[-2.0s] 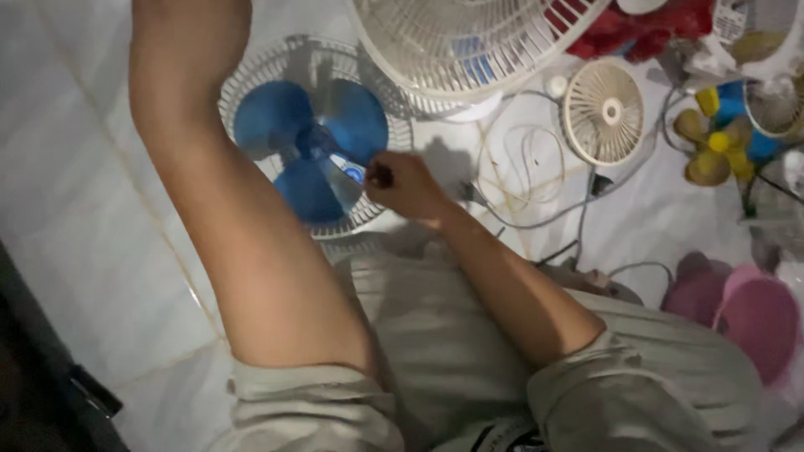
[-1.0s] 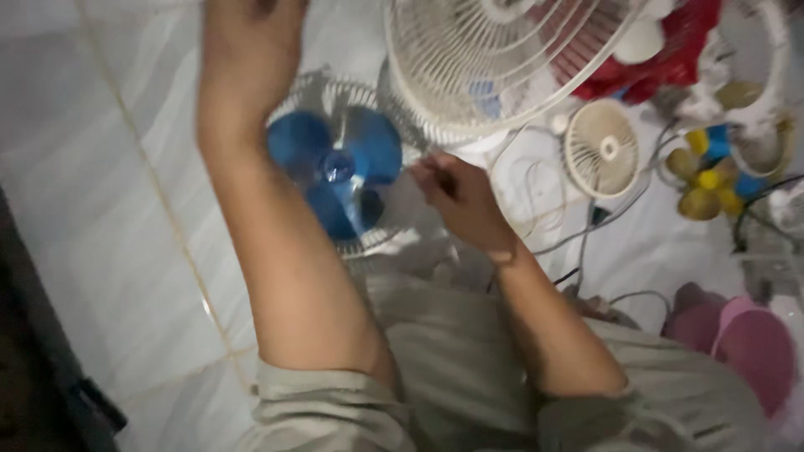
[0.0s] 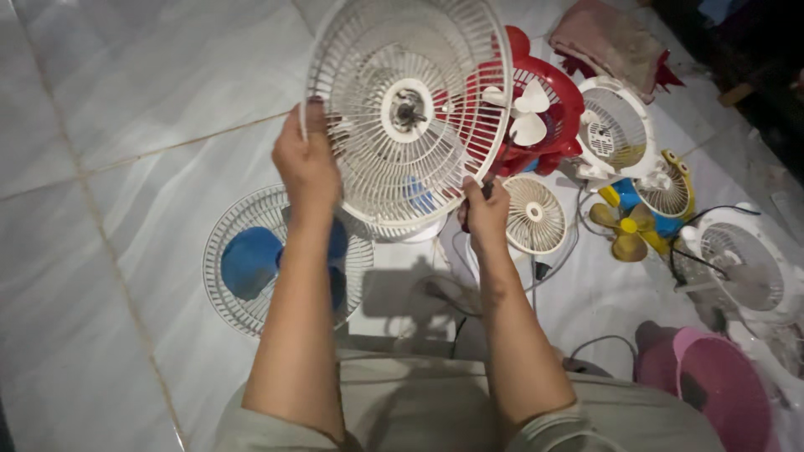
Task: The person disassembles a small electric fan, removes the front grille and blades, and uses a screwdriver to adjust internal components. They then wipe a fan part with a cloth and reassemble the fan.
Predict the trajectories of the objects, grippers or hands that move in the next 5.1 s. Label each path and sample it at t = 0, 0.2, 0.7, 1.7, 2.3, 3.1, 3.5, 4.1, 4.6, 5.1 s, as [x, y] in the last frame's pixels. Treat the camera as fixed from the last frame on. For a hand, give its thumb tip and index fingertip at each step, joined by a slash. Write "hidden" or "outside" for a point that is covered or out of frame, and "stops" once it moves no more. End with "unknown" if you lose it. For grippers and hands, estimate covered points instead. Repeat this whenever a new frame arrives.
dark-handled screwdriver: [487, 186] [508, 177] [558, 244] [464, 239] [424, 100] [428, 91] [436, 100] [478, 167] [484, 184] [474, 184]
large white rear fan grille: [407, 109] [410, 99] [494, 169] [302, 263] [283, 302] stops
white and blue fan body with motor: [410, 148] [410, 148] [410, 148] [410, 148] [368, 120] [384, 138] [390, 135] [405, 136] [432, 137] [435, 143]
left hand: [316, 101]/[319, 102] [297, 95]/[317, 100] [364, 155]/[371, 139] [225, 254]/[206, 265] [365, 103]/[379, 79] [381, 109]/[380, 100] [375, 93]/[361, 63] [410, 173]/[382, 76] [445, 175]/[405, 90] [433, 182]/[417, 88]
right hand: [469, 176]/[470, 181] [484, 174]/[484, 179] [529, 239]/[525, 242] [455, 247]/[451, 247] [393, 118]/[394, 97] [401, 108]/[395, 97] [411, 104]/[409, 105] [477, 192]/[478, 164] [485, 201]/[482, 175] [479, 205]/[475, 178]

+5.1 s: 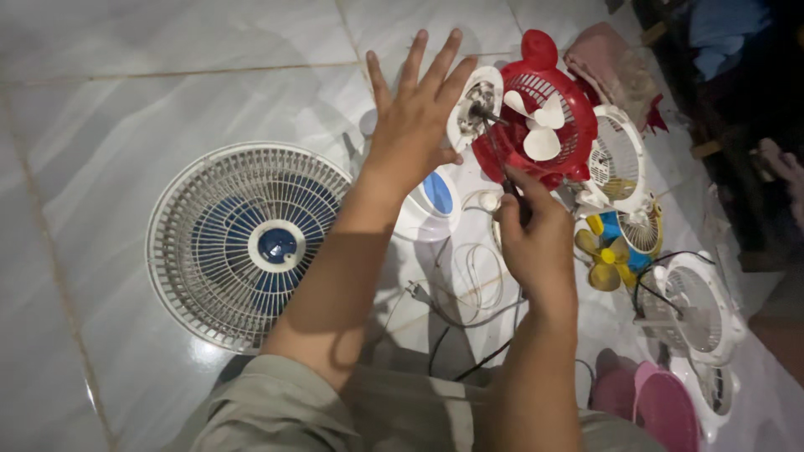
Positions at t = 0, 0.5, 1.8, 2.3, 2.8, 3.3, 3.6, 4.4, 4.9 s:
dark-handled screwdriver: [505, 173] [500, 157] [510, 153] [508, 152] [506, 84] [476, 76] [489, 74] [453, 253] [419, 251]
left hand: [458, 161]/[475, 56] [460, 155]/[478, 58] [462, 151]/[474, 50] [447, 146]/[463, 51] [458, 125]/[461, 108] [448, 108]/[456, 101] [449, 110]/[467, 92] [461, 111]/[469, 98] [460, 101]/[460, 105]
right hand: [505, 195]/[507, 167] [506, 180]/[508, 153] [519, 175]/[518, 150] [518, 178]/[513, 153] [489, 103]/[490, 124] [463, 99]/[463, 107] [472, 97]/[481, 105] [443, 253]/[445, 255] [415, 265]/[425, 254]

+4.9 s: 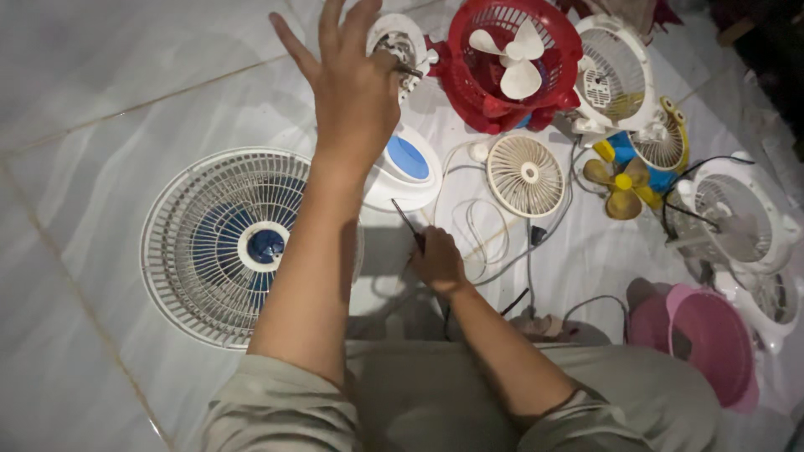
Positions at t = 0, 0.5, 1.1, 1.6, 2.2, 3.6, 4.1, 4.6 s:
left hand: [393, 76]/[393, 81] [402, 74]/[399, 76] [403, 78]/[403, 60] [407, 93]/[407, 31] [420, 111]/[396, 11] [378, 116]/[381, 16] [379, 120]/[377, 12] [384, 111]/[373, 11]
right hand: [414, 249]/[423, 236] [422, 77]/[415, 55] [409, 76]/[415, 67] [418, 80]/[426, 75] [444, 88]/[444, 73] [434, 80]/[426, 69] [431, 84]/[426, 74] [422, 93]/[420, 78]

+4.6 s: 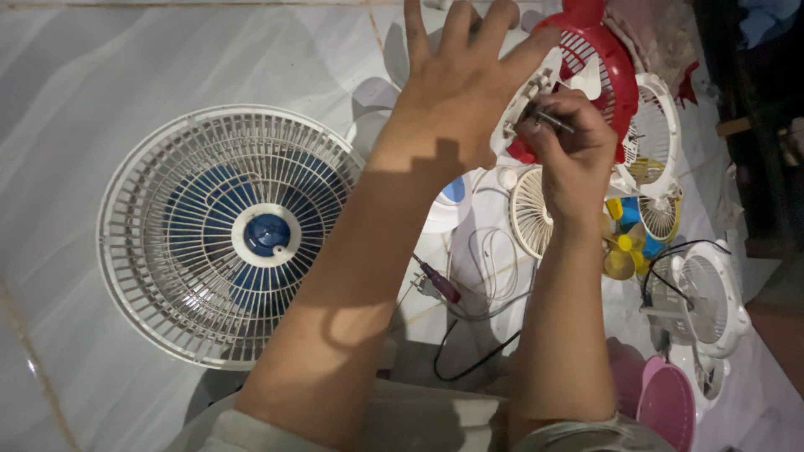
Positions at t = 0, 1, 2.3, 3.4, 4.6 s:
white and blue fan body with motor: [515, 116] [515, 116] [503, 115] [496, 120] [483, 116]
left hand: [491, 134]/[553, 23] [486, 136]/[554, 30] [477, 152]/[546, 22] [491, 164]/[549, 37] [488, 173]/[547, 52]
right hand: [531, 126]/[542, 110] [538, 126]/[545, 127] [529, 135]/[536, 128] [535, 132]/[533, 129] [615, 145]/[622, 149]

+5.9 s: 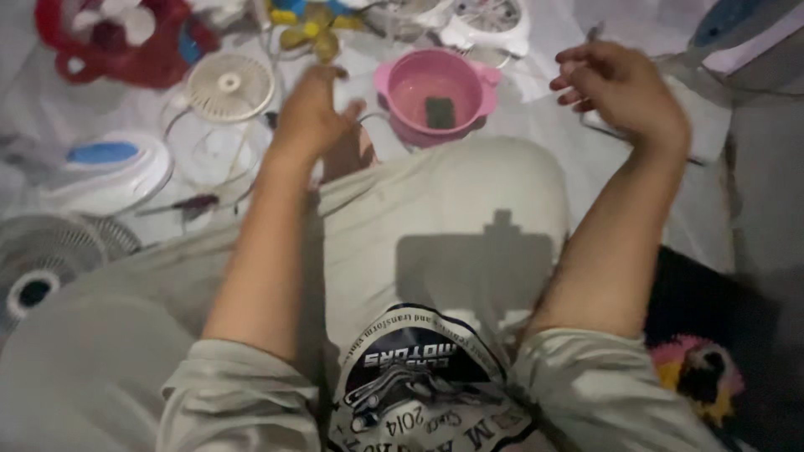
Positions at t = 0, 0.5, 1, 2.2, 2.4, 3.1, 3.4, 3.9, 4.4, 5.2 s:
pink plastic basin: [435, 93] [440, 112] [440, 110] [461, 108] [482, 115] [513, 116] [513, 116] [513, 116] [513, 116] [525, 94]
green and yellow sponge: [438, 113] [438, 113] [438, 113] [438, 113] [438, 113] [438, 113] [497, 131] [503, 123] [512, 129] [568, 69]
white bear-shaped fan housing: [404, 13] [404, 13] [404, 13] [404, 13] outside [406, 52] [405, 52] [396, 68] stops
translucent fan blade: outside outside outside outside outside outside outside [418, 64] [419, 66] [498, 56]
left hand: [363, 105]/[345, 72] [416, 83]/[407, 71] [405, 72]/[387, 59] [425, 83]/[413, 71] [418, 67]/[418, 47] [404, 111]/[403, 111] [391, 85]/[385, 81] [423, 86]/[407, 70] [418, 89]/[407, 68] [493, 92]/[486, 77]
right hand: [574, 71]/[563, 60] [526, 91]/[526, 82] unknown

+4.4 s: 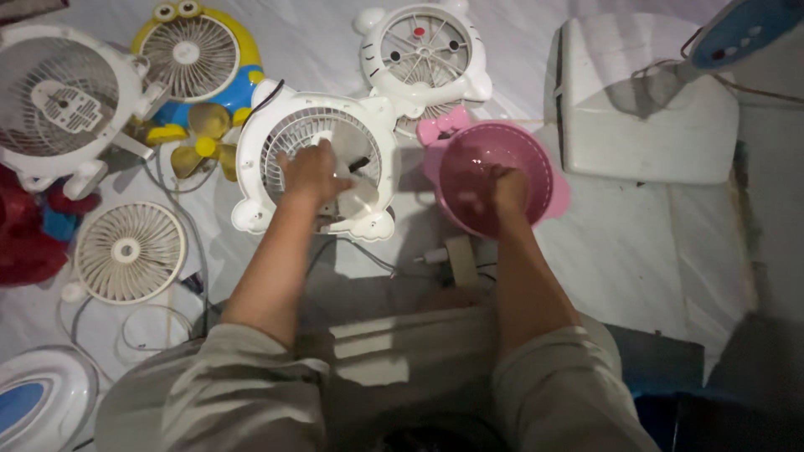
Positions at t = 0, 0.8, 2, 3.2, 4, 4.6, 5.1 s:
pink plastic basin: [495, 178] [514, 197] [743, 437] stops
green and yellow sponge: [494, 182] [572, 147] [512, 178] [519, 154] [503, 158] [488, 192] [494, 177]
translucent fan blade: [344, 183] [456, 191] [477, 197] [463, 168] [434, 156] [450, 138] [455, 133]
left hand: [353, 188]/[328, 156] [468, 216]/[449, 187] [483, 223]/[487, 197] [456, 166]/[489, 182] [426, 144]/[471, 153] [453, 149]/[451, 159] [457, 133]/[409, 134]
right hand: [496, 165]/[492, 176] [544, 142]/[560, 132] [516, 158]/[517, 150] [527, 147]/[526, 132] [497, 162]/[503, 153] [497, 166]/[493, 144] [507, 169]/[490, 156]

